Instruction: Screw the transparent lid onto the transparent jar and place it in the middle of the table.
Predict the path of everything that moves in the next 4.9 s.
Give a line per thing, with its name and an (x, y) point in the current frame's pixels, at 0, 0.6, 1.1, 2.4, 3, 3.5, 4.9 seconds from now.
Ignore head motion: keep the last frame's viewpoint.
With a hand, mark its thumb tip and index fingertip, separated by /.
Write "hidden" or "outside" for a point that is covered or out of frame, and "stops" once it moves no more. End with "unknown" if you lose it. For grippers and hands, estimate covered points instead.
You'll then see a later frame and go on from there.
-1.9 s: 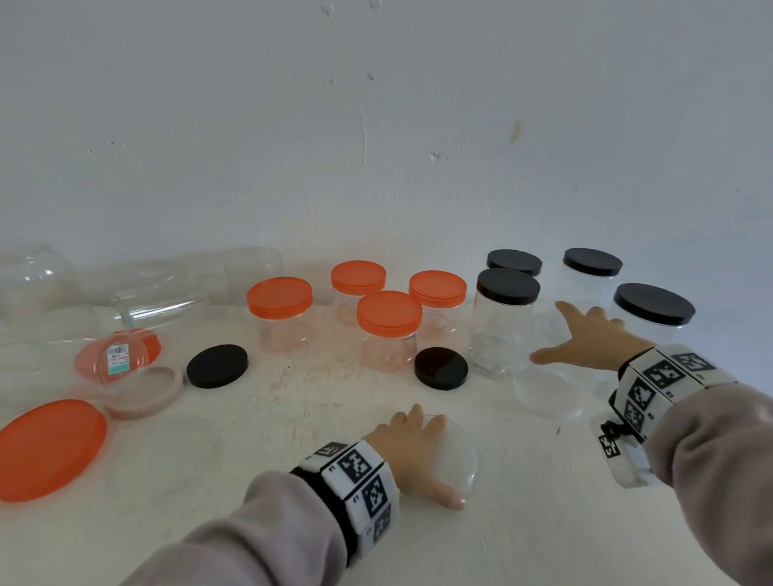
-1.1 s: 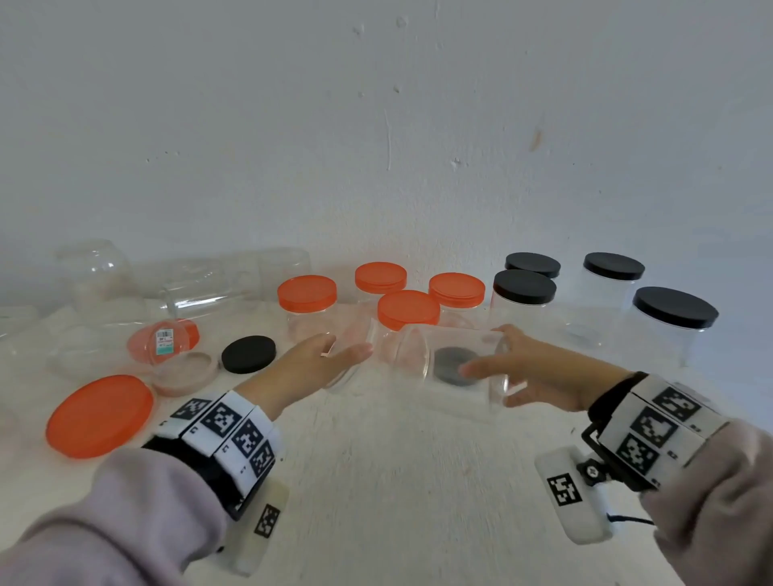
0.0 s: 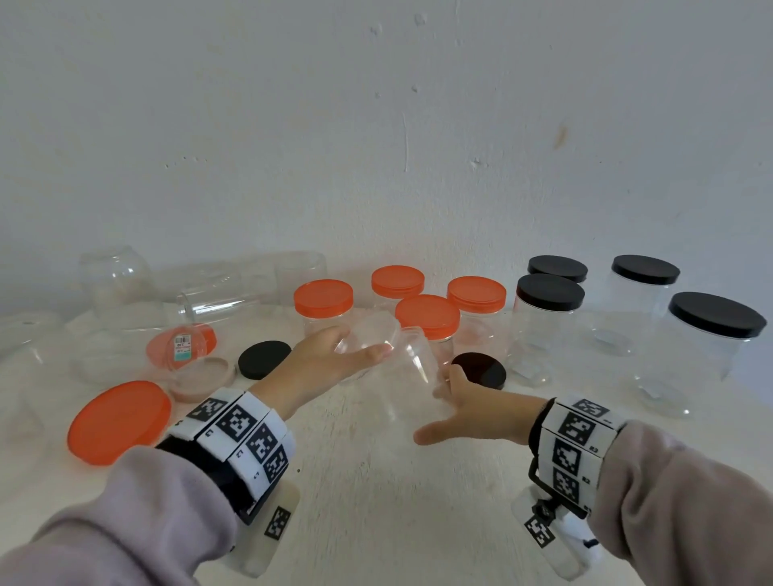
transparent lid: (370, 337) (426, 364) (417, 366) (413, 369) (414, 370) (414, 371) (408, 369)
wide transparent jar: (405, 384) (415, 412) (415, 418) (410, 420) stops
left hand: (393, 341)/(362, 322) (447, 394)/(412, 324) (429, 407)/(384, 317) (416, 417)/(398, 351) (416, 419)/(403, 357) (419, 417)/(399, 350) (426, 419)/(403, 353)
right hand: (411, 439)/(437, 371) (424, 443)/(425, 355) (439, 426)/(435, 333) (394, 405)/(383, 333) (401, 403)/(384, 330) (395, 405)/(379, 337) (377, 393)/(401, 349)

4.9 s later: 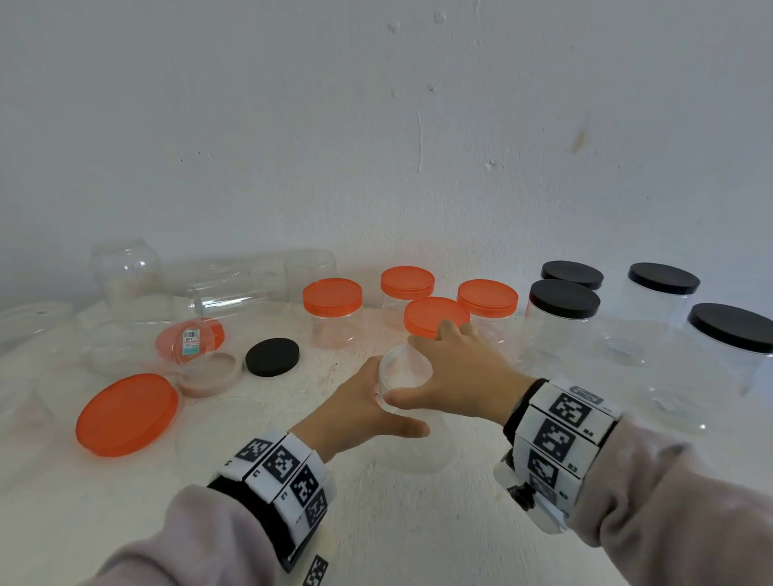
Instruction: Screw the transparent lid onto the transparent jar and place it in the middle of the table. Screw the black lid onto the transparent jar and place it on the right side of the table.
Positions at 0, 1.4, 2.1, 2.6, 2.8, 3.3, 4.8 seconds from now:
transparent lid: (417, 372) (381, 318) (375, 312) (375, 312) (375, 312) (375, 312) hidden
wide transparent jar: (414, 428) (379, 354) (375, 350) (375, 350) (375, 350) (375, 350) hidden
black lid: hidden (482, 380) (445, 403) (390, 423) (385, 425) (346, 401) (352, 306)
tall transparent jar with base sticker: (147, 346) (147, 346) (147, 346) (156, 340) (153, 337) (143, 288) (319, 378)
left hand: (434, 424)/(413, 355) (393, 353)/(365, 307) (316, 339)/(303, 308) (175, 375)/(215, 314) (175, 362)/(216, 313) (206, 325)/(210, 259) (310, 458)/(322, 379)
right hand: (385, 396)/(410, 352) (458, 384)/(472, 357) (419, 417)/(430, 372) (361, 441)/(374, 394) (352, 443)/(370, 394) (316, 415)/(322, 370) (322, 319)/(319, 279)

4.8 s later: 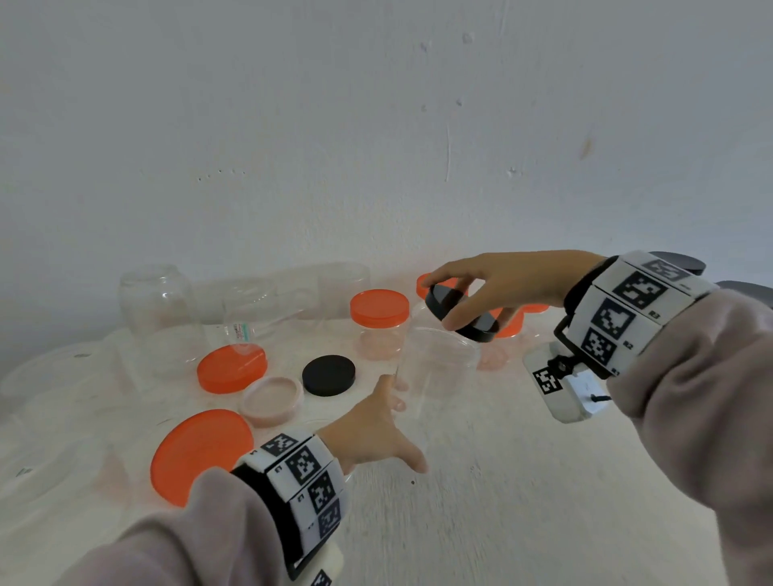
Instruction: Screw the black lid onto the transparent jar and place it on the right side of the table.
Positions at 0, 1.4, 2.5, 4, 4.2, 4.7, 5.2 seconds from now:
black lid: (461, 312) (430, 356) stops
tall transparent jar with base sticker: (432, 387) (420, 427) stops
left hand: (431, 468)/(411, 389) (449, 418)/(421, 338) (448, 415)/(418, 340) stops
right hand: (443, 326)/(419, 289) (423, 391)/(379, 351) (388, 383)/(408, 347) (418, 391)/(386, 340) (391, 384)/(408, 344) (409, 392)/(390, 343) (422, 396)/(384, 344)

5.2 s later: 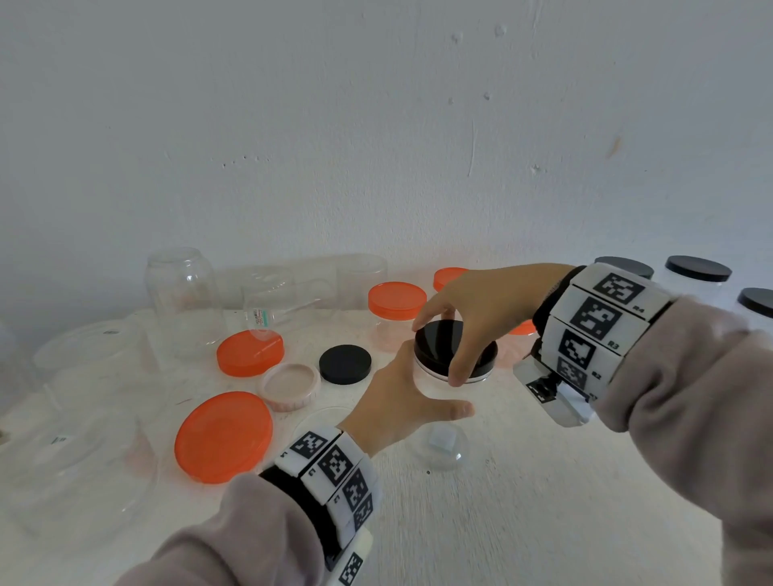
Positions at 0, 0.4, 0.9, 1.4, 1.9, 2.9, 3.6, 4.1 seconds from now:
right hand: (446, 386)/(407, 335) (434, 383)/(410, 334) (452, 389)/(416, 332) (433, 384)/(425, 335) (427, 381)/(421, 338) (419, 378)/(420, 341) (447, 389)/(407, 341) (447, 388)/(408, 338)

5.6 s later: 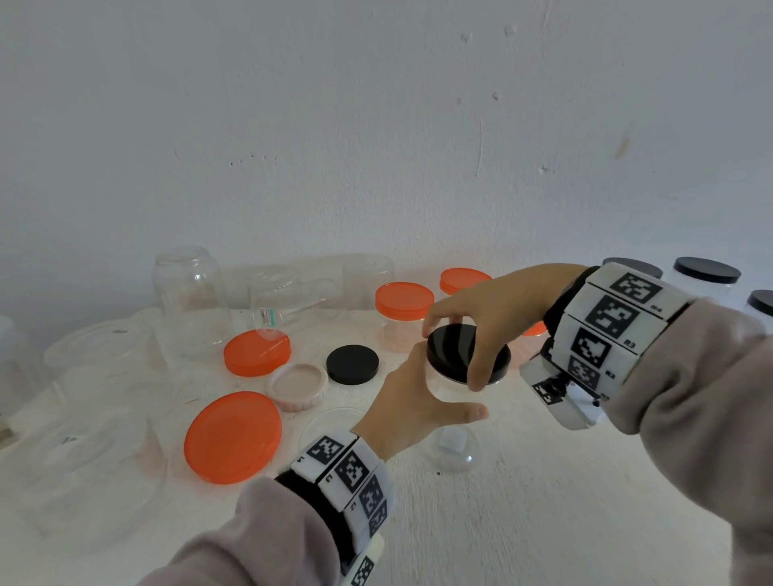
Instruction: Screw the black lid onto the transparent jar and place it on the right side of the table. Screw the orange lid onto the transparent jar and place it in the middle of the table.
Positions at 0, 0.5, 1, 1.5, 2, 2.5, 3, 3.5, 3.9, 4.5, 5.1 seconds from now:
black lid: (467, 353) (470, 354) (473, 357) (471, 354) (461, 353) (457, 353) (459, 344) (530, 330) (617, 306) stops
tall transparent jar with base sticker: (458, 418) (460, 420) (465, 424) (461, 419) (450, 416) (444, 413) (450, 404) (520, 374) (600, 353) stops
left hand: (486, 407)/(447, 341) (486, 408)/(448, 339) (487, 408)/(448, 341) (487, 406)/(447, 339) (486, 406)/(448, 340) (487, 406)/(453, 338) (428, 443)/(418, 381) (374, 470)/(362, 410) (370, 470)/(359, 409) (254, 350)/(248, 306) (144, 410)/(115, 377)
right hand: (465, 393)/(424, 341) (460, 393)/(420, 339) (457, 389)/(419, 327) (444, 386)/(425, 332) (439, 384)/(434, 339) (434, 375)/(435, 338) (434, 372)/(437, 317) (511, 362)/(507, 314) (585, 316)/(614, 303) (572, 306)/(592, 301) (373, 371)/(372, 333)

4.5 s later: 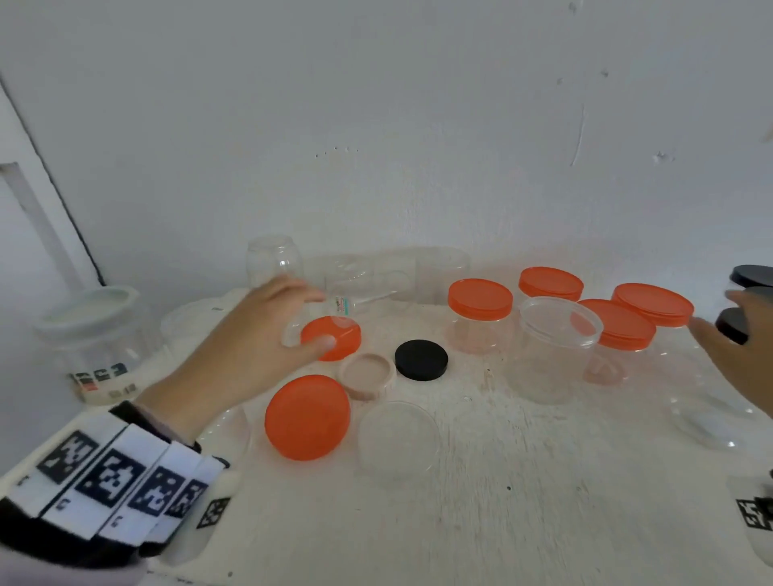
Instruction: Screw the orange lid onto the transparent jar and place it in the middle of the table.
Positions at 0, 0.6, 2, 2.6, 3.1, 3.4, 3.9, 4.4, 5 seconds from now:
large orange lid: (308, 417) (308, 417) (452, 351) (563, 368) (566, 396) (546, 402) (536, 415) stops
squat transparent jar: (193, 445) (193, 445) (332, 357) (494, 407) (537, 438) (531, 451) (526, 460) stops
left hand: (333, 339)/(329, 295) (235, 383)/(213, 350) (336, 312)/(340, 334) (507, 397)/(477, 393) (541, 488)/(533, 390) (526, 489)/(545, 415) (527, 480)/(508, 390) (527, 478)/(499, 393) (524, 477)/(497, 393)
right hand: (689, 321)/(716, 317) (446, 371)/(447, 332) (429, 369)/(453, 308) (555, 371)/(535, 330) (555, 425)/(513, 344) (538, 442)/(487, 353) (536, 460)/(474, 374) (506, 459)/(491, 367) (519, 462)/(488, 368)

